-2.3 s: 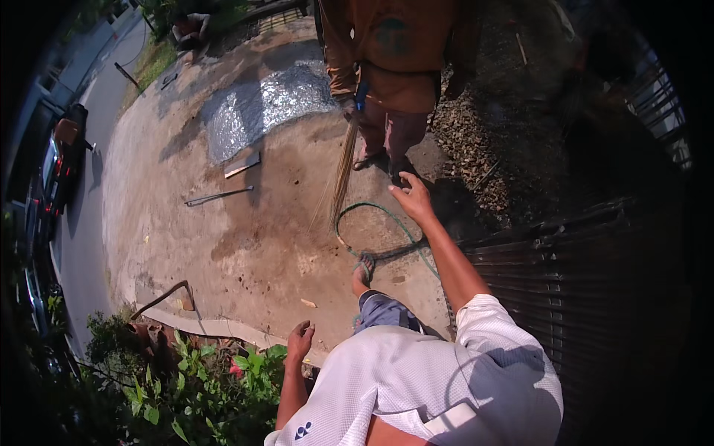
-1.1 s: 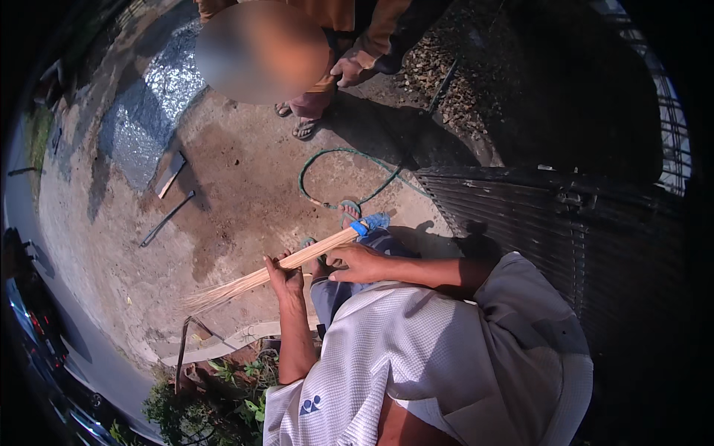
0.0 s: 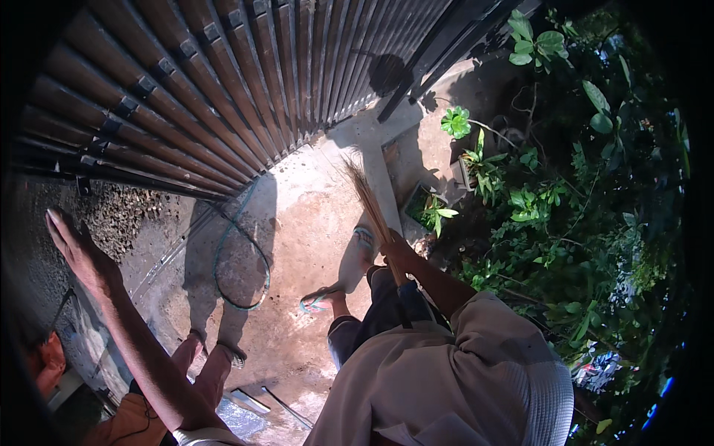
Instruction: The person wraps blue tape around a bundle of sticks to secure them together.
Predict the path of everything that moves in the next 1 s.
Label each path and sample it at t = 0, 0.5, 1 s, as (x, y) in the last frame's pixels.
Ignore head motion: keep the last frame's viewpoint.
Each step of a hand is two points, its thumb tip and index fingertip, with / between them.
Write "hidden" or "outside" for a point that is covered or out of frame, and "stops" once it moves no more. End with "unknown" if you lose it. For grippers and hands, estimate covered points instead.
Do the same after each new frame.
bundle of thin sticks: (377, 221) (383, 150) (316, 219)
blue tape: hidden (389, 187) (368, 278)
right hand: (380, 247)/(380, 228) (375, 163)/(380, 161) (329, 238)/(325, 222)

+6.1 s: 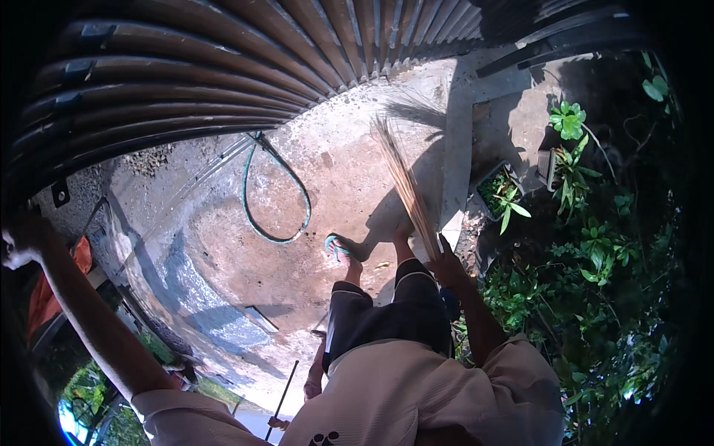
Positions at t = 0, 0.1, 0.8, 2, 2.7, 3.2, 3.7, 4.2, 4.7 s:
bundle of thin sticks: (411, 201) (448, 211) (353, 245) (202, 326) (212, 289) (197, 290) (213, 294) (223, 332) (205, 372)
blue tape: (448, 299) (459, 300) (447, 314) (368, 352) (365, 325) (554, 267) (493, 298) (316, 398) (272, 376)
dark rubber strip: hidden hidden hidden hidden hidden hidden hidden (336, 403) (278, 378)
right hand: (427, 265)/(440, 240) (443, 269)/(455, 243) (416, 300)/(412, 285) (380, 374)/(369, 354) (440, 364)/(435, 348) (551, 270)/(549, 263) (495, 325)/(496, 312) (351, 407)/(329, 397) (268, 384)/(267, 379)

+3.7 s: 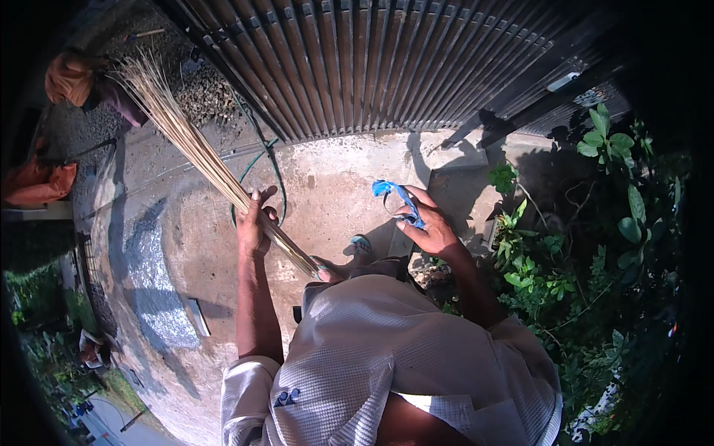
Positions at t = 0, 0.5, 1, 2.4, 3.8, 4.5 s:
bundle of thin sticks: (214, 167) (205, 196) (150, 272) (172, 353) (159, 371) (177, 405)
blue tape: (397, 198) (268, 209) (217, 263) (165, 292) (205, 315) (226, 353)
dark rubber strip: hidden (280, 223) (221, 267) hidden (204, 345) (244, 275)
left hand: (255, 192)/(260, 195) (264, 235)/(273, 237) (205, 278)/(211, 281) (188, 335)/(188, 332) (196, 355)/(195, 354) (204, 388)/(204, 386)
right hand: (403, 225)/(402, 214) (295, 204)/(277, 215) (219, 246)/(216, 251) (146, 267)/(160, 294) (204, 251)/(206, 248) (285, 134)/(293, 143)

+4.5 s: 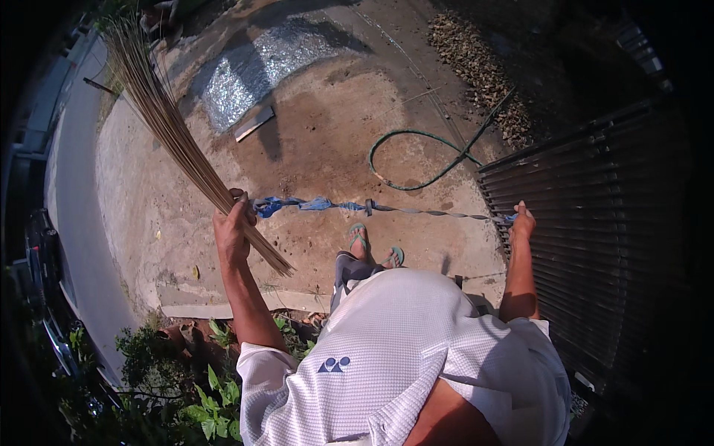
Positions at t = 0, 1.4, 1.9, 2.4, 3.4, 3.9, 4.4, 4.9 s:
bundle of thin sticks: (192, 162) (276, 155) (286, 160) (228, 188) (275, 180) (184, 230) (164, 239) (148, 207)
blue tape: (296, 204) (384, 226) (380, 221) (311, 201) (355, 232) (475, 227) (510, 259) (469, 225)
dark rubber strip: (413, 211) (334, 196) (341, 195) (371, 222) (328, 198) (274, 210) (221, 229) (289, 253)
left hand: (243, 196)/(243, 193) (308, 170)/(305, 162) (314, 169)/(313, 160) (238, 179)/(241, 167) (300, 187)/(304, 161) (176, 209)/(175, 200) (176, 236)/(178, 219) (211, 255)/(203, 212)
right hand: (522, 201)/(513, 207) (390, 246)/(395, 232) (407, 234)/(407, 227) (454, 243)/(454, 242) (357, 248)/(357, 237) (502, 235)/(501, 232) (512, 257)/(513, 258) (472, 220)/(471, 219)

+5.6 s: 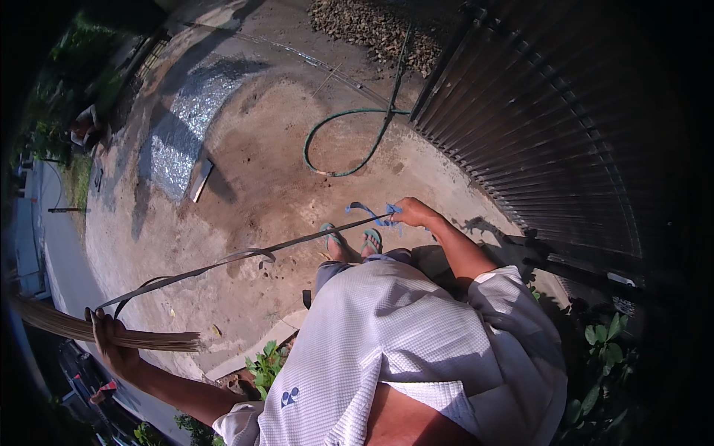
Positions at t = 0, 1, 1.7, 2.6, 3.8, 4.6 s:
bundle of thin sticks: (95, 331) (265, 147) (239, 143) (153, 242) (195, 215) (194, 209)
blue tape: (379, 215) (322, 199) (325, 196) (464, 193) (306, 225) (313, 189)
dark rubber strip: (234, 258) (300, 197) (303, 200) (200, 242) (268, 241) (249, 233)
left hand: (95, 320)/(88, 307) (305, 200)/(302, 186) (301, 191)/(293, 181) (193, 237)/(186, 236) (235, 232)/(233, 222) (239, 237)/(240, 231)
right hand: (389, 220)/(392, 216) (320, 214)/(309, 210) (316, 208)/(317, 190) (470, 187)/(464, 180) (316, 240)/(322, 227) (319, 207)/(313, 204)

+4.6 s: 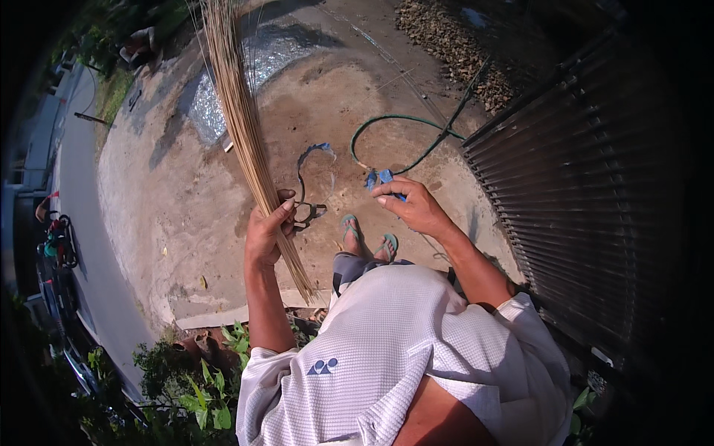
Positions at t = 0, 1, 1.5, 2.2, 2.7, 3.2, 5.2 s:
bundle of thin sticks: (252, 156) (272, 121) (267, 112) (235, 120) (257, 117) (262, 113) (205, 116)
blue tape: (382, 181) (342, 196) (324, 164) (301, 174) (293, 162) (290, 142) (376, 190)
dark rubber strip: (302, 201) (314, 206) (303, 192) (276, 184) (282, 204) (285, 186) (268, 196)
left hand: (292, 201)/(292, 195) (305, 189)/(306, 182) (291, 171)/(293, 164) (266, 169)/(272, 160) (279, 179)/(287, 174) (283, 175)/(290, 174) (239, 176)/(242, 174)
right hand: (382, 200)/(376, 195) (333, 214)/(332, 199) (321, 199)/(315, 187) (302, 190)/(306, 183) (299, 178)/(301, 172) (297, 169)/(290, 156) (383, 172)/(391, 179)

